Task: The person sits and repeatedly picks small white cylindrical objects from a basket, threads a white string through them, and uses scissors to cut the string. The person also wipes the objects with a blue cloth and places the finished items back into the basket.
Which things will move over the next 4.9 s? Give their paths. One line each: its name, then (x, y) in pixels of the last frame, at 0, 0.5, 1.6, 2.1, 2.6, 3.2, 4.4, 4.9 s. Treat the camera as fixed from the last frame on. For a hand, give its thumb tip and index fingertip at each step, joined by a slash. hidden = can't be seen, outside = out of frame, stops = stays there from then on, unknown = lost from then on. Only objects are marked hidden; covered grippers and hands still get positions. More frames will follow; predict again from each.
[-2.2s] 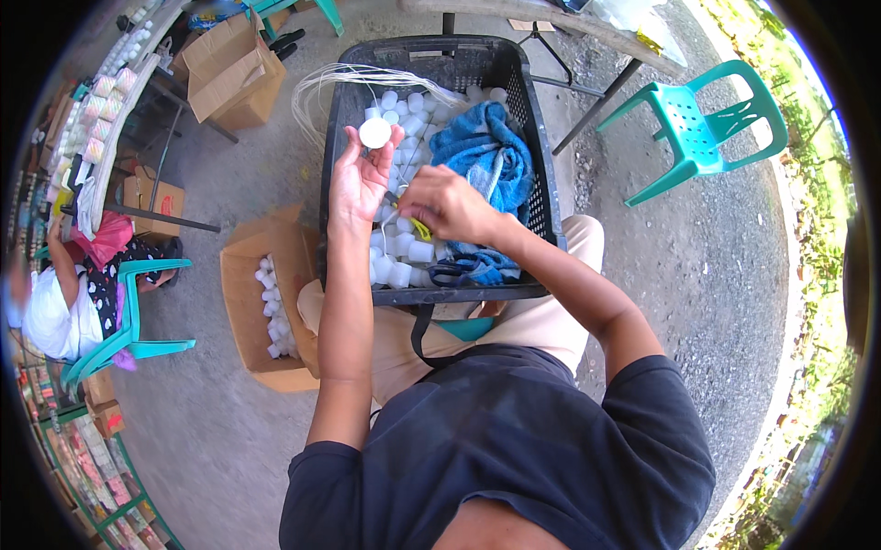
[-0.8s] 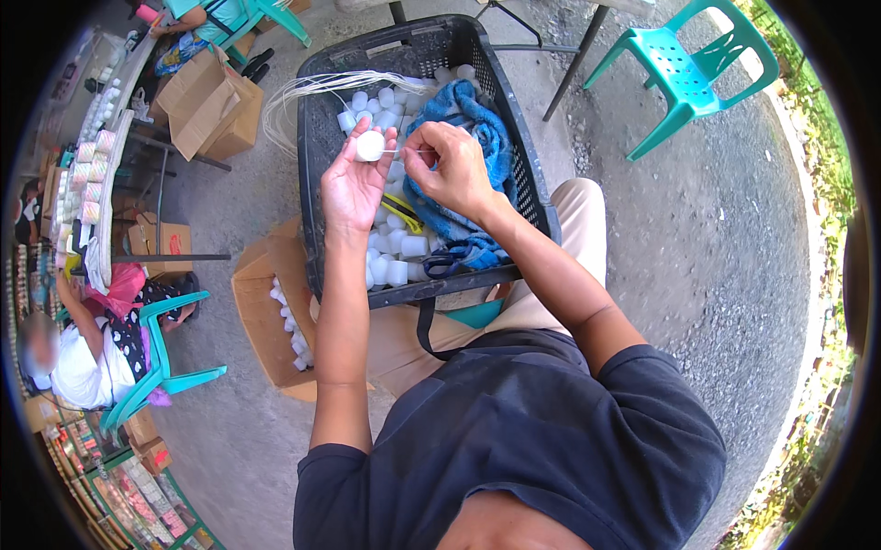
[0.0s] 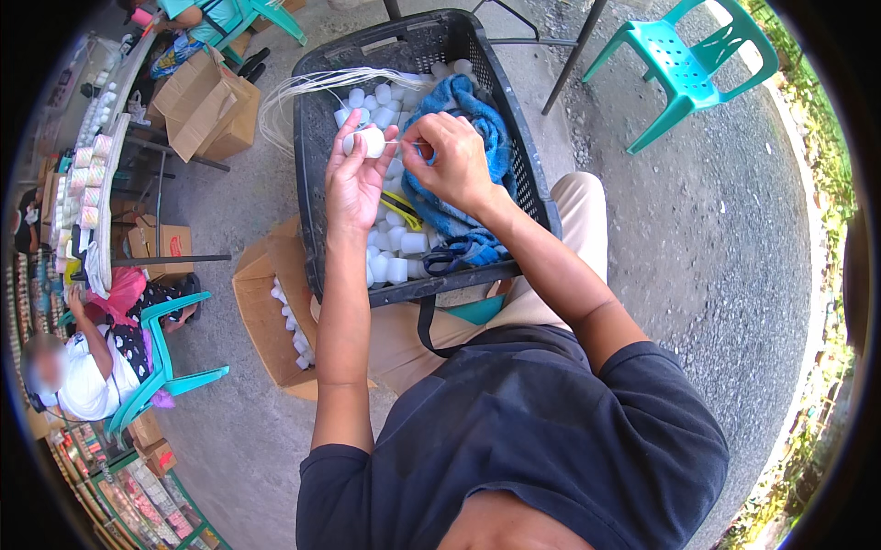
small white cylinder: (368, 143) (371, 143) (381, 171) (367, 149) (381, 147) (381, 148) (380, 141) (398, 162)
short white string: (394, 142) (392, 141) hidden (389, 149) hidden hidden (409, 179) (416, 199)
left hand: (358, 135)/(360, 114) (353, 136)/(362, 133) (394, 144)/(397, 144) (344, 139)/(369, 127) (353, 135)/(378, 130) (355, 136)/(376, 132) (368, 139)/(375, 130) (405, 162)/(395, 138)
right hand: (409, 146)/(416, 143) (401, 152)/(409, 149) (409, 151)/(422, 152) (404, 153)/(400, 145) (413, 140)/(417, 139) (410, 146)/(408, 142) (399, 151)/(409, 138) (422, 128)/(420, 121)

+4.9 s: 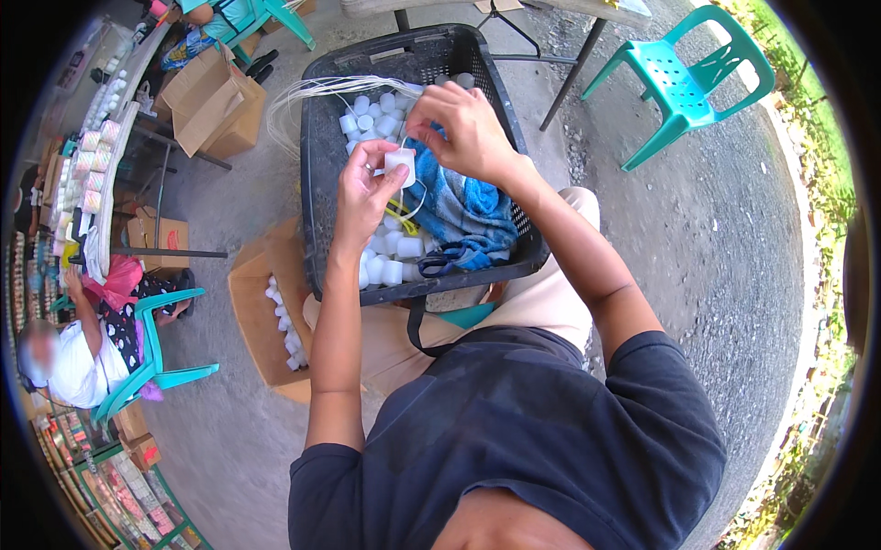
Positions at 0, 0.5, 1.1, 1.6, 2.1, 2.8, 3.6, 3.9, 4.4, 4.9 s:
small white cylinder: (399, 166) (399, 208) (397, 200) (406, 204) (407, 204) (407, 198) (331, 194) (360, 193) (396, 207) (395, 199)
short white string: (414, 202) (400, 164) (408, 171) (409, 171) (416, 173) (407, 166) (348, 239) (361, 234) (392, 245) (394, 238)
blue-handled scissors: (440, 263) (440, 263) (440, 263) (440, 263) (440, 263) (440, 263) (434, 260) (422, 141) (448, 148) (487, 131)
left hand: (406, 167)/(398, 144) (398, 168)/(406, 176) (407, 176)/(404, 174) (411, 176)/(401, 175) (413, 176)/(407, 178) (379, 163)/(394, 159) (336, 202)/(330, 179) (358, 199)/(357, 179) (396, 206)/(402, 188) (397, 211)/(402, 190)
right hand: (423, 136)/(423, 129) (423, 173)/(419, 170) (420, 176)/(423, 168) (419, 172)/(421, 171) (422, 172)/(424, 172) (411, 175)/(426, 148) (442, 266)/(439, 245) (436, 190)/(410, 129) (438, 178)/(433, 124) (441, 184)/(444, 128)

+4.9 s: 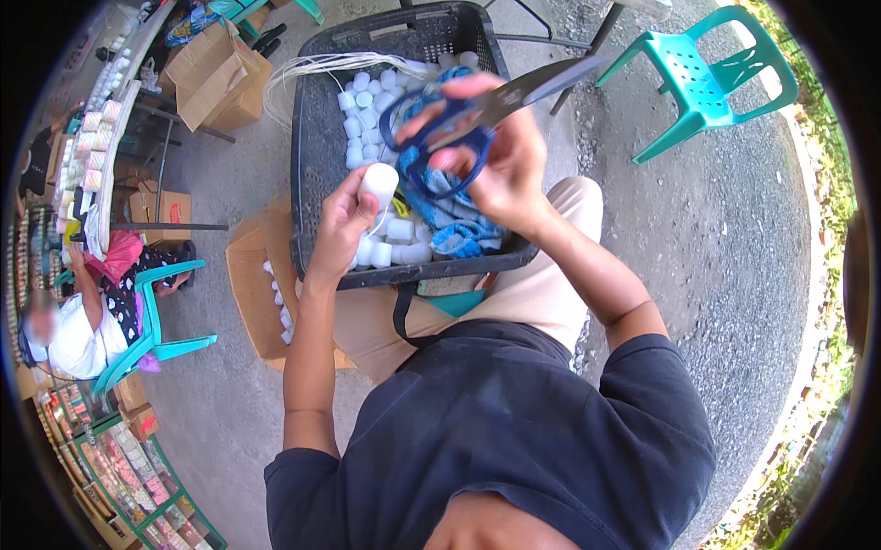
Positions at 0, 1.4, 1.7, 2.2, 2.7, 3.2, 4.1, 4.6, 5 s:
small white cylinder: hidden hidden hidden hidden (374, 118) (411, 130) (395, 150) (409, 150) (411, 147)
blue-handled scissors: (471, 117) (387, 220) stops
blue patterned cloth: (454, 172) (454, 172) (450, 164) (460, 150) (448, 144) (452, 156) stops
left hand: (379, 197)/(389, 174) (271, 295)/(268, 295) (298, 130)/(298, 127) (351, 108)/(350, 98) (352, 110)/(374, 112) (401, 133)/(397, 125) (363, 135)/(397, 152) (374, 135)/(419, 140) (422, 146)/(406, 121)
right hand: (418, 172)/(422, 113) (409, 173)/(426, 172) (452, 112)/(461, 111) (453, 93)/(462, 90) (428, 120)/(420, 104) (425, 108)/(413, 105) (419, 161)/(408, 140) (422, 127)/(416, 115) (420, 121)/(412, 109)

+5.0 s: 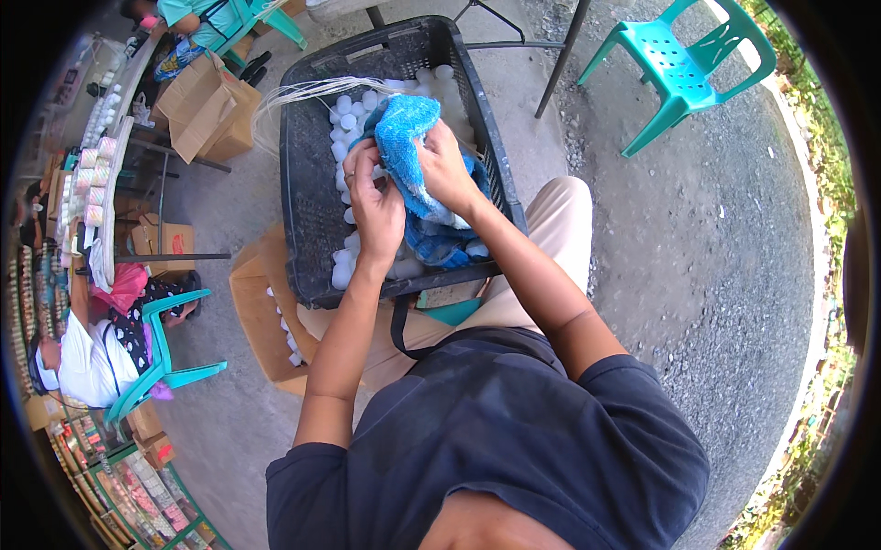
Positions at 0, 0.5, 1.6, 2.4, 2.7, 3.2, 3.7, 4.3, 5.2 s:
small white cylinder: (386, 163) (389, 159) (288, 199) (297, 212) (316, 208) (334, 201) (336, 203) (342, 197) (371, 206)
short white string: hidden hidden hidden (355, 212) (356, 207) (357, 197) (374, 194) (373, 198) (391, 240)
left hand: (398, 161)/(380, 138) (406, 169)/(382, 141) (262, 183)/(284, 169) (263, 227)/(291, 188) (281, 217)/(308, 180) (301, 197)/(319, 181) (314, 201)/(319, 184) (324, 198)/(325, 185) (393, 211)/(368, 184)
right hand: (392, 137)/(384, 126) (430, 109)/(421, 107) (365, 211)/(352, 209) (360, 197)/(357, 189) (378, 159)/(376, 185) (373, 196)/(360, 193) (367, 202)/(365, 193) (382, 201)/(376, 195) (389, 186)/(374, 179)

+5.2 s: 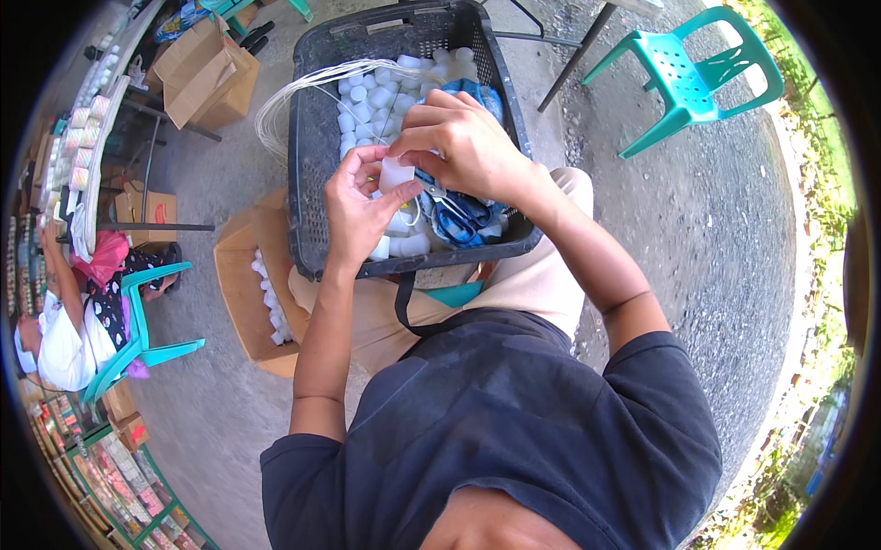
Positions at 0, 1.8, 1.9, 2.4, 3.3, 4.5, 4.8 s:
small white cylinder: (396, 176) hidden hidden (420, 161) hidden hidden (373, 129)
short white string: (416, 213) (433, 137) (433, 138) (447, 140) (463, 142) hidden hidden
left hand: (419, 183)/(395, 153) (428, 140)/(422, 146) (426, 141)/(422, 144) (439, 141)/(434, 138) (453, 143)/(444, 141) (433, 136)/(437, 135) (355, 107)/(360, 93)
right hand: (421, 157)/(407, 147) (436, 142)/(436, 138) (438, 144)/(437, 143) (453, 139)/(455, 137) (465, 139)/(484, 135) (448, 141)/(449, 141) (411, 144)/(412, 133)

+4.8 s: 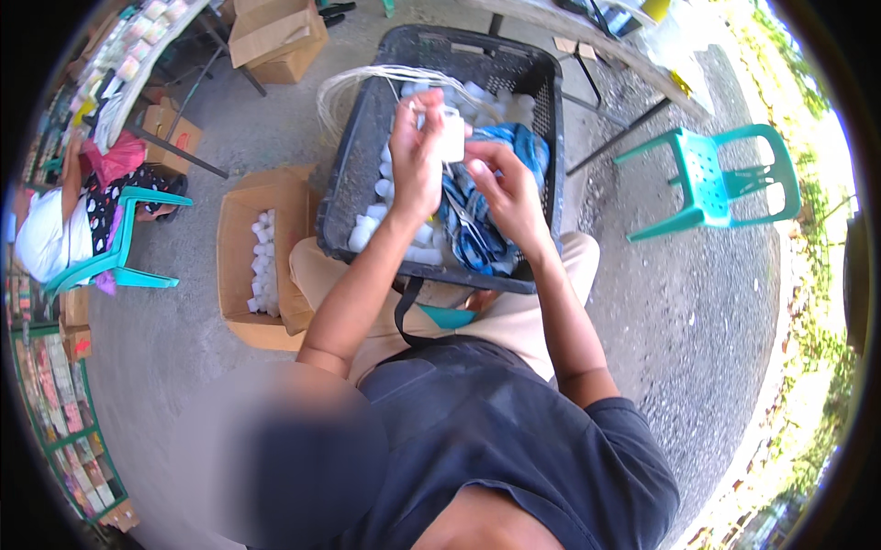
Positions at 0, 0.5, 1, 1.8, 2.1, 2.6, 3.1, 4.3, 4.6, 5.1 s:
small white cylinder: (449, 137) (420, 118) (425, 142) (442, 184) (448, 192) (458, 193) (373, 130) hidden hidden hidden
short white string: hidden (446, 158) (436, 189) hidden hidden hidden (402, 150) hidden hidden hidden
blue-handled scissors: (469, 231) (469, 231) (474, 241) (544, 169) (586, 169) (572, 183) (455, 222) (478, 240) stops
blue patterned cloth: (498, 186) (498, 186) (498, 186) (498, 186) (498, 186) (498, 186) (498, 186) (489, 190) (507, 175) (527, 174)
left hand: (444, 111)/(448, 102) (423, 120)/(433, 93) (435, 156)/(434, 130) (449, 194)/(449, 177) (454, 198)/(456, 179) (463, 204)/(465, 180) (361, 134)/(377, 108) (346, 121)/(348, 117) (400, 159)/(399, 152) (407, 167)/(396, 157)
right hand: (472, 164)/(474, 155) (456, 183)/(462, 177) (469, 250)/(480, 221) (502, 185)/(522, 132) (538, 188)/(542, 137) (531, 199)/(527, 153) (448, 217)/(417, 219) (517, 164)/(509, 155) (542, 173)/(544, 166) (588, 144)/(567, 140)

